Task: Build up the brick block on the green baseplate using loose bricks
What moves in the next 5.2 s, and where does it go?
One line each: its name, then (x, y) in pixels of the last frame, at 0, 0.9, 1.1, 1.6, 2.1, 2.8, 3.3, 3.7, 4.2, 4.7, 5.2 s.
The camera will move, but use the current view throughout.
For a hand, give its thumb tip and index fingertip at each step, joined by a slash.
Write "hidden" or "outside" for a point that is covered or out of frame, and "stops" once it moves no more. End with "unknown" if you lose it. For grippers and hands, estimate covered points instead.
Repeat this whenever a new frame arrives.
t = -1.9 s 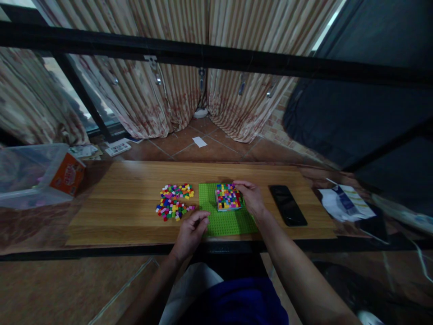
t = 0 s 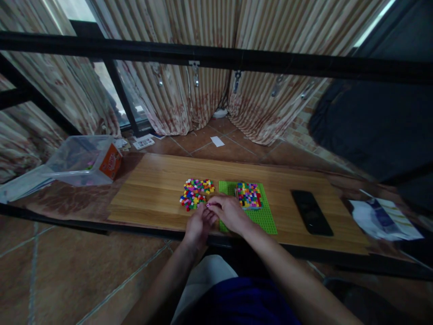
small pink brick: (208, 206) (261, 196) (268, 193) (255, 185) (255, 184) (252, 181) hidden hidden hidden hidden hidden
small pink brick: hidden hidden hidden hidden hidden hidden hidden hidden hidden (269, 191) (262, 184)
left hand: (204, 201)/(211, 207) (223, 208)/(220, 205) (223, 208)/(220, 206) (225, 209)/(221, 206) (225, 209)/(221, 207) (226, 209)/(222, 208) (225, 209)/(223, 207) (223, 208)/(222, 205) (222, 210)/(222, 205) (223, 207)/(220, 211) (225, 209)/(224, 216)
right hand: (210, 205)/(205, 208) (264, 196)/(261, 193) (269, 192)/(267, 191) (258, 186)/(254, 184) (256, 185)/(254, 183) (255, 179)/(250, 180) (258, 178)/(252, 180) (234, 203)/(225, 202) (218, 212)/(215, 212) (264, 192)/(263, 190) (261, 184)/(258, 183)

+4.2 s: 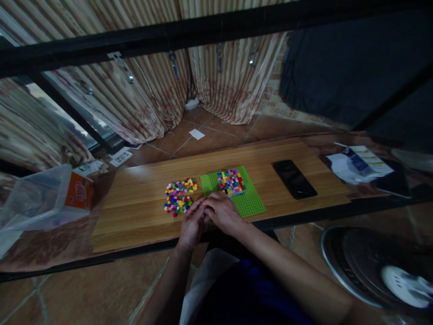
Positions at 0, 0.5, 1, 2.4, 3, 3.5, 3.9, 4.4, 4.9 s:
small pink brick: hidden (245, 174) (240, 168) (232, 170) (230, 169) (229, 171) (229, 171) (229, 171) hidden
small purple-pink brick: hidden hidden hidden hidden hidden (211, 210) (212, 211) (216, 206) (238, 170)
left hand: (206, 206)/(207, 201) (206, 203)/(206, 208) (209, 205)/(211, 211) (208, 204)/(211, 207) (216, 206)/(215, 199) (220, 209)/(217, 211) (218, 213)/(220, 208) stops
right hand: (205, 209)/(202, 210) (242, 176)/(242, 174) (241, 168)/(238, 167) (234, 170)/(232, 170) (232, 169)/(230, 171) (237, 169)/(236, 169) (214, 210)/(212, 211) (218, 206)/(215, 209) (239, 171)/(235, 171)

